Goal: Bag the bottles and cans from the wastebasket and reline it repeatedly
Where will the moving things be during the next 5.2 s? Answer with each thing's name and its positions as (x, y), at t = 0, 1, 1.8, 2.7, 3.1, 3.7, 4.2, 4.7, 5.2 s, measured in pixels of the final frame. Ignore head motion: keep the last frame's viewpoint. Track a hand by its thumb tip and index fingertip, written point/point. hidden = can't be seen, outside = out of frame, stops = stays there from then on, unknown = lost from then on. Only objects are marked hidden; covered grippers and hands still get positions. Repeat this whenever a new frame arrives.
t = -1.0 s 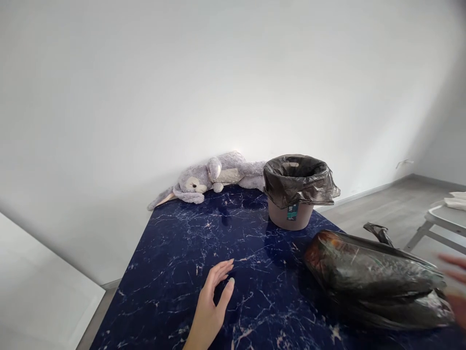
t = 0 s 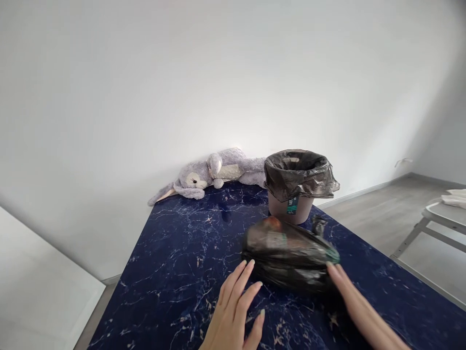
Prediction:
black plastic bag: hidden (208, 249) (218, 251) (219, 254) (217, 251) (215, 246) (215, 245) (201, 247) (199, 248)
orange soda can: hidden hidden hidden hidden hidden hidden (235, 250) (217, 254) (216, 249)
orange soda can: hidden hidden hidden hidden hidden hidden (231, 224) (227, 223) (220, 226)
left hand: (255, 308)/(261, 278) (231, 284)/(233, 269) (213, 270)/(214, 260) (215, 274)/(219, 271) (192, 258)/(193, 252) (192, 255)/(184, 248) (209, 263)/(212, 258) (166, 249)/(164, 253) (153, 253)/(148, 252)

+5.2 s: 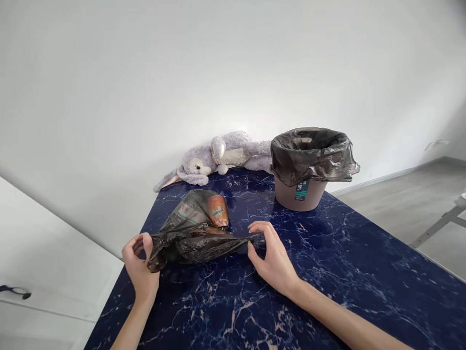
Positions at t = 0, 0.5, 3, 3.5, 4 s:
black plastic bag: (197, 233) (198, 234) (202, 267) (217, 290) (230, 271)
orange soda can: (215, 233) (215, 233) (243, 294) hidden hidden
orange soda can: (218, 211) (218, 211) (218, 211) (264, 261) (277, 245)
left hand: (150, 237)/(146, 236) (191, 249)/(194, 240) (246, 307)/(251, 273) unknown
right hand: (252, 244)/(249, 235) (242, 267)/(229, 271) (257, 228)/(255, 223) (249, 236)/(249, 221) (275, 208)/(278, 219)

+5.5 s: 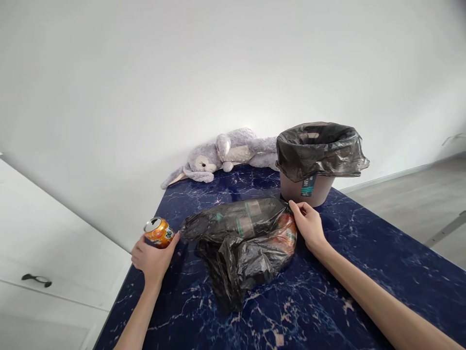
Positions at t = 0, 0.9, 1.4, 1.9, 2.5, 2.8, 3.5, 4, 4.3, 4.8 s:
black plastic bag: (240, 248) (235, 255) (225, 259) (234, 251) (255, 239) (255, 241) (254, 242) (253, 243) (252, 242) (247, 243)
orange soda can: (284, 233) (262, 256) hidden hidden (194, 240) (194, 243) (193, 236) (183, 250) (148, 262) (143, 261)
left hand: (176, 232)/(146, 234) (248, 279)/(250, 248) unknown
right hand: (289, 200)/(290, 211) (274, 209)/(277, 222) (263, 218)/(268, 230) (283, 202)/(284, 213) (304, 197)/(305, 208) (302, 198)/(302, 208) (298, 198)/(298, 208) (297, 198)/(297, 208) (298, 197)/(296, 208) (265, 221)/(268, 207)

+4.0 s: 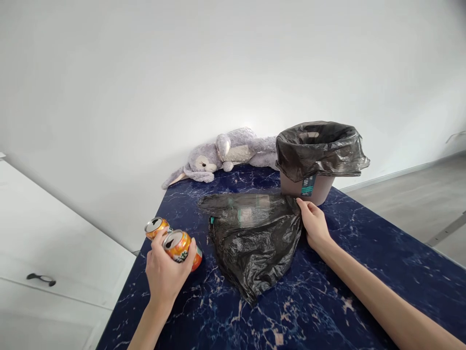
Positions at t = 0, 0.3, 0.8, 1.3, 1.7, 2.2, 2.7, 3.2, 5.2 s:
black plastic bag: (253, 243) (252, 242) (247, 243) (245, 241) (243, 246) (238, 256) (234, 262) (235, 261) (237, 252)
orange soda can: (183, 251) (149, 263) (143, 262) stops
clear plastic bottle with teal cap: (244, 217) (244, 217) (244, 217) (231, 226) (218, 234) (186, 257) (83, 341) (113, 308) (107, 310)
left hand: (192, 242)/(166, 230) (167, 254)/(131, 248) (208, 270)/(204, 252) (232, 241)/(232, 221) (225, 236)/(226, 222) (185, 275)/(165, 243) (76, 349)/(69, 319) (94, 311)/(125, 279) unknown
right hand: (297, 198)/(296, 208) (298, 197)/(296, 208) (265, 221)/(267, 207) (257, 232)/(258, 215) (256, 234)/(256, 220) (268, 219)/(275, 224) (267, 223)/(276, 229) (267, 223)/(275, 230) (269, 216)/(273, 227)

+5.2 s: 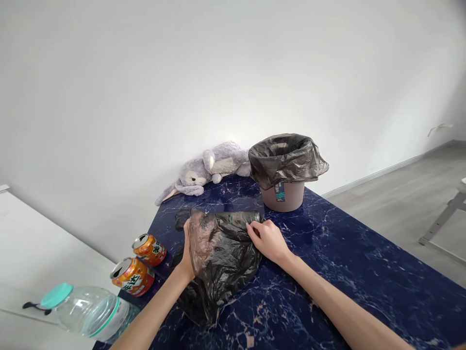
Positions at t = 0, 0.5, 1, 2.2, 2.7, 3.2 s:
black plastic bag: (218, 262) (219, 254) (227, 258) (255, 273) (254, 274) (252, 279)
clear plastic bottle with teal cap: (233, 221) (233, 221) hidden (165, 260) (145, 262) (142, 263)
right hand: (248, 225)/(253, 236) (248, 225)/(253, 237) (259, 214)/(260, 210) (280, 210)/(282, 212) (280, 210)/(281, 213) (266, 214)/(267, 212)

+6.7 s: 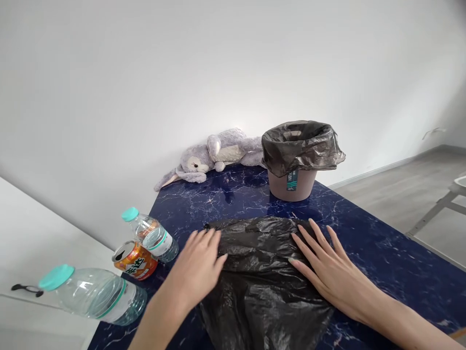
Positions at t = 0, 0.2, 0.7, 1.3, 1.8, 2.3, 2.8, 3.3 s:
black plastic bag: (262, 282) (260, 281) (260, 276) (259, 284) (265, 295) (261, 286) (266, 273) (260, 274)
left hand: (225, 255)/(222, 233) (276, 256)/(264, 231) (220, 252)/(217, 232) unknown
right hand: (297, 265)/(290, 234) (288, 252)/(279, 228) (283, 249)/(274, 226) (286, 258)/(278, 232) (295, 282)/(289, 246) (331, 313)/(311, 275) (314, 246)/(316, 260) (290, 264)/(278, 237)

